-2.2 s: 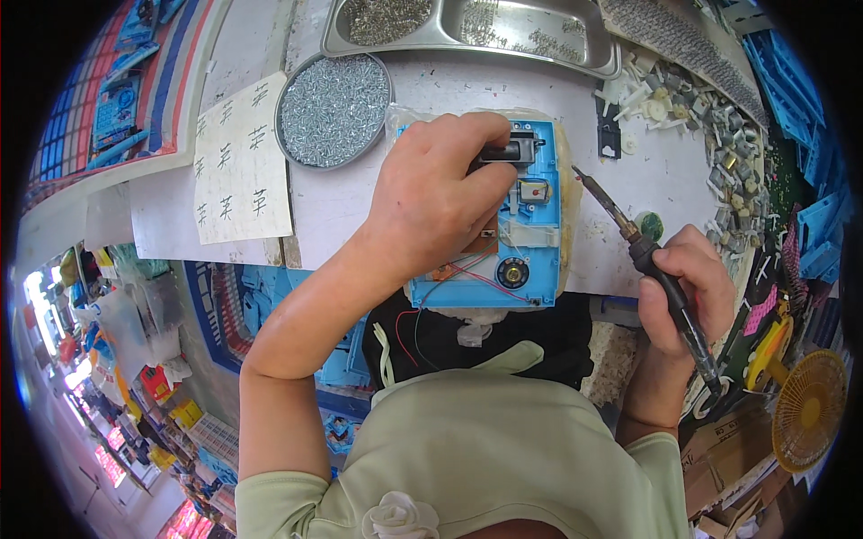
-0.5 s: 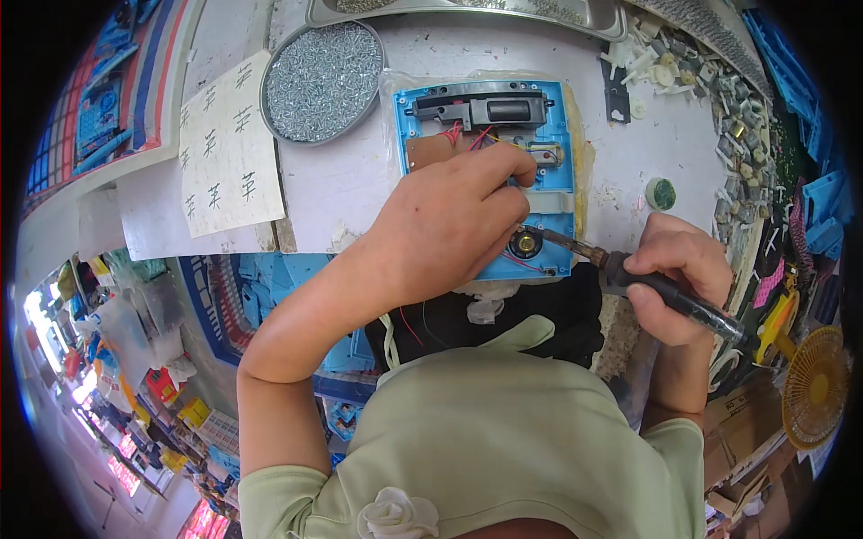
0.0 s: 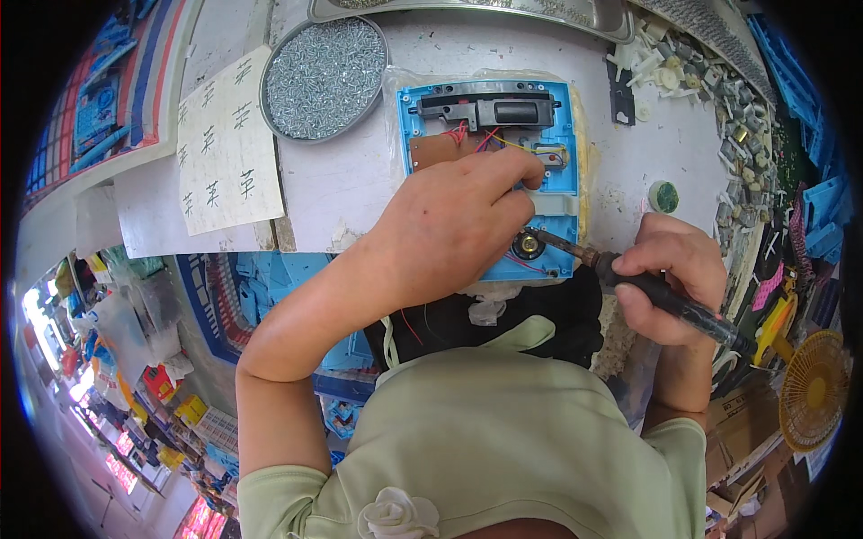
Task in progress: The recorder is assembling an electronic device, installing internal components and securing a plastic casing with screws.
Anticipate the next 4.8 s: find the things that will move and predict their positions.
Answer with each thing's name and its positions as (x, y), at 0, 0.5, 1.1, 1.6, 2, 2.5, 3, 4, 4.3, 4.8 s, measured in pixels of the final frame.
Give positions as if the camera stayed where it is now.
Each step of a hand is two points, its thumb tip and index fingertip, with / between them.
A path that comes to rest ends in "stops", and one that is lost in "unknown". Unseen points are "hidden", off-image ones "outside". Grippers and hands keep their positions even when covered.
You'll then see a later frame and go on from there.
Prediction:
black soldering iron: (628, 275) (674, 277) (693, 264) (691, 258) (694, 260) (637, 265) (619, 258) (611, 258) (635, 260) (668, 271)
left hand: (506, 225)/(520, 214) (500, 231)/(521, 212) (525, 222)/(539, 213) (525, 220)/(542, 206) (521, 213)/(536, 201) (499, 225)/(519, 213) (495, 228)/(518, 213) (501, 234)/(509, 216) stops
right hand: (619, 289)/(623, 261) (663, 293)/(676, 258) (686, 286)/(699, 248) (684, 287)/(697, 247) (686, 285)/(700, 245) (636, 286)/(639, 255) (627, 282)/(631, 252) (622, 282)/(625, 252) (642, 289)/(649, 254) (663, 300)/(672, 264)

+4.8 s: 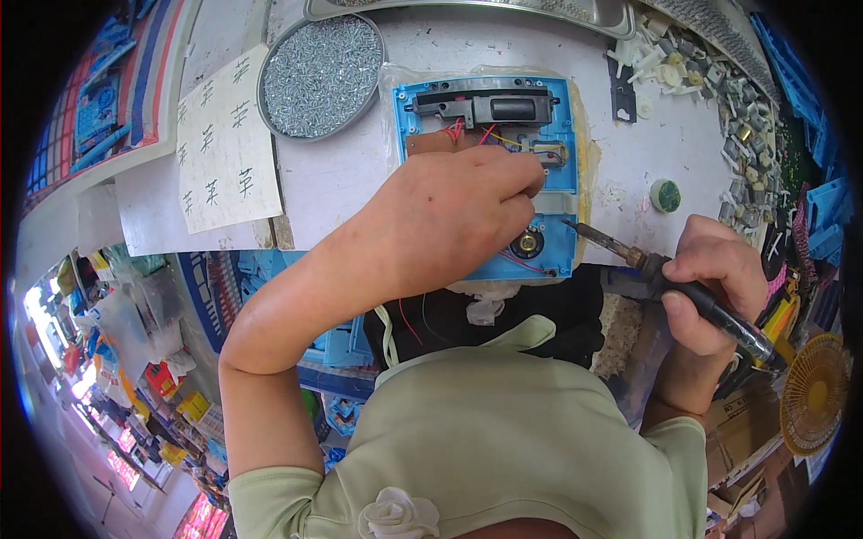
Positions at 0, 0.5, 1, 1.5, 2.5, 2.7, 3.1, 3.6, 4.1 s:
black soldering iron: (667, 275) (673, 272) (634, 275) (626, 271) (806, 334) (807, 388) (802, 308) (811, 303) (811, 303)
left hand: (495, 228)/(504, 216) (511, 224)/(525, 211) (507, 230)/(514, 223) (508, 232)/(514, 222) (496, 231)/(511, 216) (500, 231)/(510, 223) (462, 217)/(494, 195) (488, 209)/(504, 188) (515, 182)/(529, 162)
right hand: (663, 302)/(674, 265) (670, 299)/(682, 262) (632, 297)/(636, 268) (627, 292)/(632, 263) (800, 359)/(805, 347) (808, 383)/(810, 379) (798, 314)/(796, 296) (575, 156)/(590, 154) (558, 156)/(583, 157)

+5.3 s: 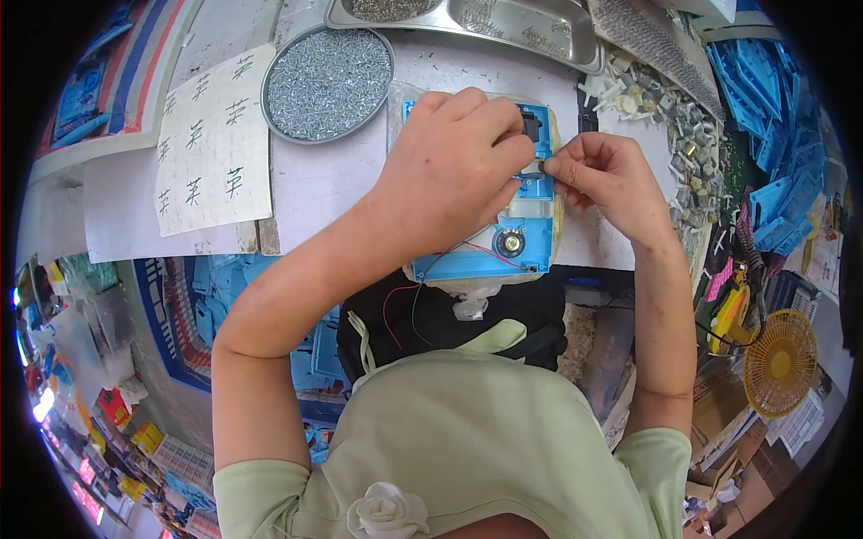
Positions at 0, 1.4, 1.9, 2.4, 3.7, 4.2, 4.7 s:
blue plastic casing cover: hidden hidden (807, 175) (514, 133) (486, 191) stops
left hand: (507, 180)/(513, 162) (492, 161)/(502, 139) (524, 134)/(537, 105) (453, 184)/(419, 103) (310, 111)/(306, 100) (305, 103)/(302, 98) (354, 158)/(359, 147)
right hand: (547, 163)/(553, 175) (760, 80)/(761, 67) (812, 246)/(823, 227) (597, 217)/(633, 149) (528, 200)/(534, 179) (338, 59)/(349, 49) (555, 118)/(565, 109)

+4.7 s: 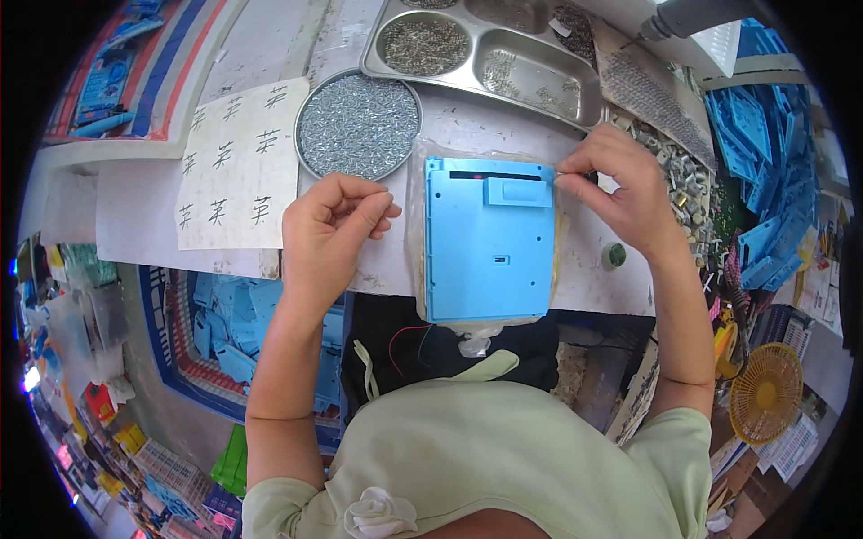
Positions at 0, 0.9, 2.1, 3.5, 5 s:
left hand: (382, 203)/(388, 193) (413, 190)/(414, 182) (420, 196)/(424, 185) (520, 247)/(536, 234) (352, 146)/(347, 140)
right hand: (562, 181)/(572, 173) (570, 172)/(567, 158) (535, 165)/(531, 163) (564, 175)/(558, 162) (547, 262)/(546, 251)

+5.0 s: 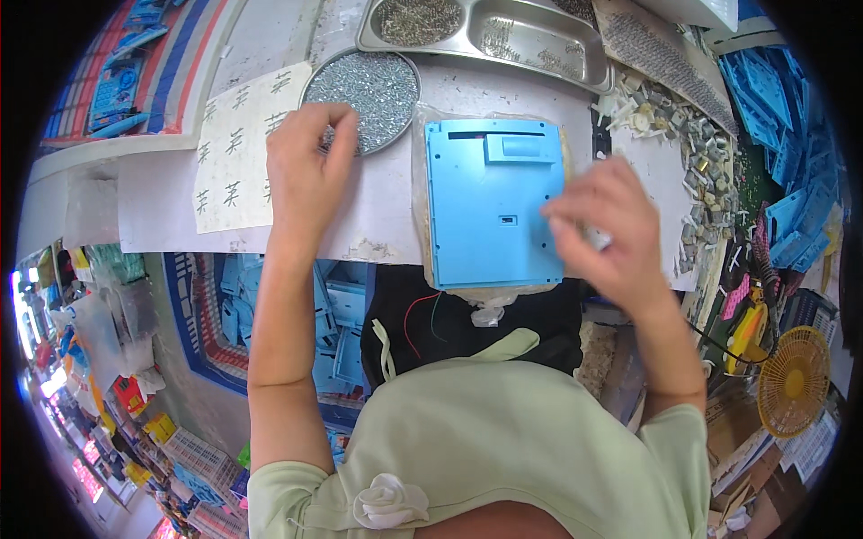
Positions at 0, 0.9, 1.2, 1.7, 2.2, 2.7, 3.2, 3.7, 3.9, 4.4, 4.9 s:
gray electric screwdriver: hidden hidden hidden (712, 259) (739, 289) (749, 326) (751, 348) (738, 355) (749, 344) (731, 295) (708, 349)
left hand: (350, 119)/(346, 114) (428, 245)/(426, 237) (489, 252)/(489, 248) (505, 252)/(512, 242) (523, 254)/(530, 245) (532, 264)/(541, 243) (525, 265)/(530, 259) (526, 274)/(535, 266) (524, 269)/(532, 261) (362, 118)/(352, 109) (344, 82)/(324, 94)
right hand: (554, 220)/(551, 207) (631, 200)/(634, 167) unknown

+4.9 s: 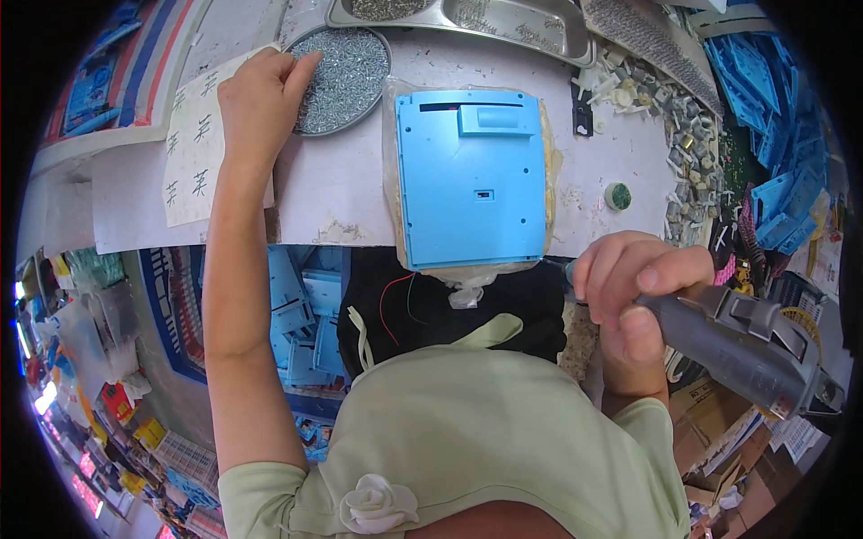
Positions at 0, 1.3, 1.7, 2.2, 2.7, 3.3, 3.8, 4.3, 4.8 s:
gray electric screwdriver: (708, 330) (696, 216) (745, 108) (709, 35) (678, 307) (676, 41) (704, 188) outside outside
left hand: (316, 61)/(296, 74) (487, 222)/(462, 216) (485, 222)/(468, 214) (484, 222)/(460, 219) (482, 217)/(456, 218) (483, 225)/(465, 219) (467, 240)/(471, 222) (340, 108)/(331, 98) (338, 84)/(328, 87)
right hand: (617, 329)/(650, 279) (580, 216)/(606, 190) (633, 105)/(638, 86) (649, 64)/(624, 21) (562, 300)/(575, 267) (560, 53)/(564, 44) (639, 361)/(635, 236) outside (375, 41)/(397, 7)

